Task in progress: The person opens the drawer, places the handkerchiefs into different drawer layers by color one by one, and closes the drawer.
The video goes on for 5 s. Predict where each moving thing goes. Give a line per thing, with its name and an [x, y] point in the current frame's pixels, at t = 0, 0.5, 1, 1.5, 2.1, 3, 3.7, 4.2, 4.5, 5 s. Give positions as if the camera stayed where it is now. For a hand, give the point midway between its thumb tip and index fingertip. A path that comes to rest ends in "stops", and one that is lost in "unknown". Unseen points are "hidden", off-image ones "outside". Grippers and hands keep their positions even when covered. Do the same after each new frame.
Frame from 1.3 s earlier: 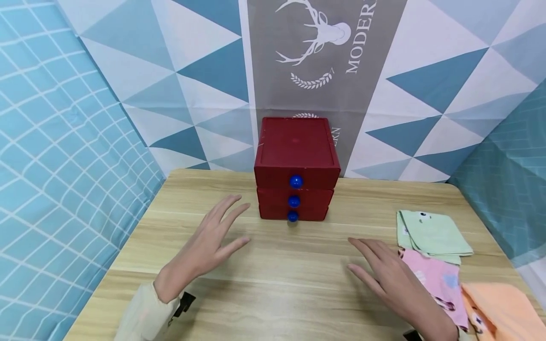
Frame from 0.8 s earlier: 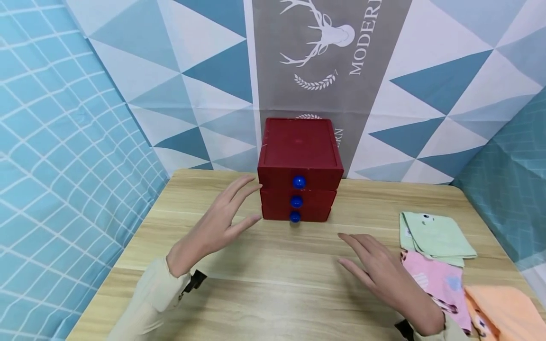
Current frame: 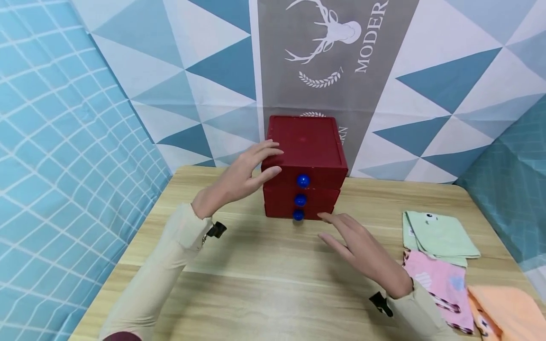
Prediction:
red drawer with blue knob: [304, 178] [304, 178] [306, 179] [306, 179] [306, 183] [307, 191] [307, 197] [308, 203] [309, 206] [310, 213]
left hand: [276, 161] [281, 147] [282, 151] [285, 155] [285, 156] [283, 155] stops
right hand: [315, 226] [302, 205] [299, 188] [298, 185] [299, 191] [301, 203] [301, 210] [302, 218] [304, 224] [306, 236]

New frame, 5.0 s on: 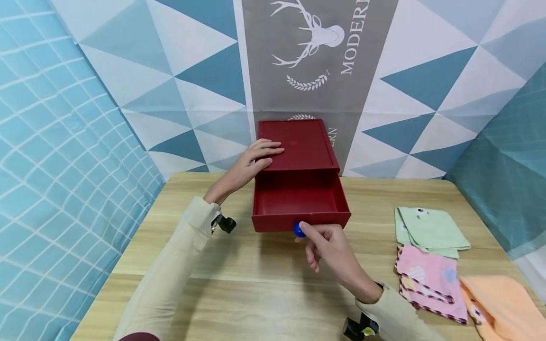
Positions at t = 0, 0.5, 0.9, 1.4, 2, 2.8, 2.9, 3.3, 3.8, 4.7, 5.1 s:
pink handkerchief with striped trim: [431, 281] [431, 281] [431, 281] [431, 281] [431, 281] [431, 281] [431, 281] [420, 283] [417, 279] [410, 269] [412, 260]
right hand: [296, 236] [295, 246] [295, 252] [315, 257] [396, 244] [437, 255] [437, 257] [439, 274] unknown

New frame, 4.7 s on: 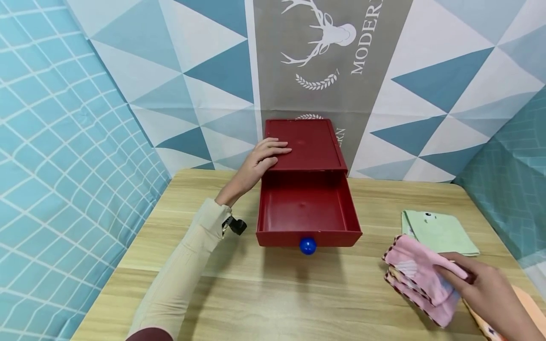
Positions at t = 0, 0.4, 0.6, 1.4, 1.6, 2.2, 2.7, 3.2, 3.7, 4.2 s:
pink handkerchief with striped trim: [425, 277] [428, 267] [432, 263] [438, 254] [439, 250] [437, 225] [416, 204] [375, 190] [332, 182] [314, 195]
right hand: [434, 267] [441, 259] [447, 256] [462, 248] [464, 244] [474, 221] [459, 203] [416, 185] [363, 173] [331, 188]

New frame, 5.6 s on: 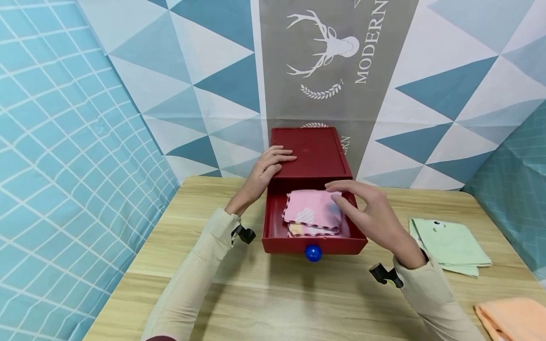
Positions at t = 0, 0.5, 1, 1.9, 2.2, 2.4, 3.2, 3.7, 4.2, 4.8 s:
red drawer with blue knob: [314, 242] [314, 242] [314, 242] [311, 237] [311, 231] [312, 228] [311, 213] [310, 204] [309, 191] [309, 187]
right hand: [327, 197] [331, 255] [295, 280] [301, 256] [303, 249] [303, 245] [302, 229] [302, 219] [299, 202] [298, 193]

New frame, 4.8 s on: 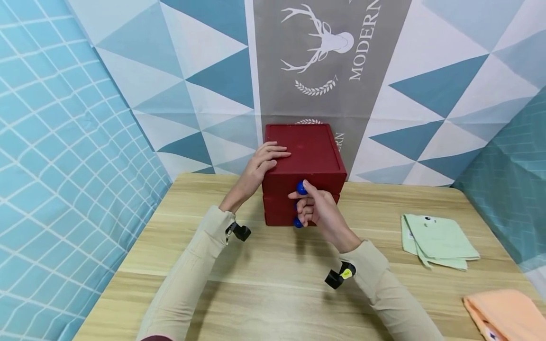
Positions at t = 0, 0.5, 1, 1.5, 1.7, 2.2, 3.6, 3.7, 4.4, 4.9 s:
red drawer with blue knob: [295, 205] [295, 205] [295, 205] [300, 203] [301, 203] [300, 205] [303, 215] [303, 216] [305, 225] [306, 232]
right hand: [292, 191] [292, 193] [296, 214] [291, 211] [292, 211] [293, 213] [296, 228] [296, 230] [298, 244] [299, 257]

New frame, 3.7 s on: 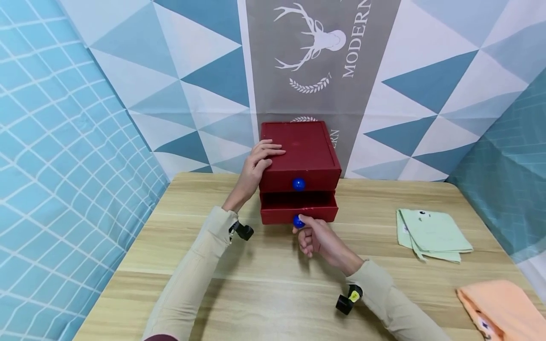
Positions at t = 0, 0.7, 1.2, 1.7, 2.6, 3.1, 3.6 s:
red drawer with blue knob: [299, 212] [301, 221] [301, 228] [304, 237] [300, 241] stops
right hand: [292, 226] [294, 240] [295, 252] [299, 269] [326, 289] [381, 270] [420, 250]

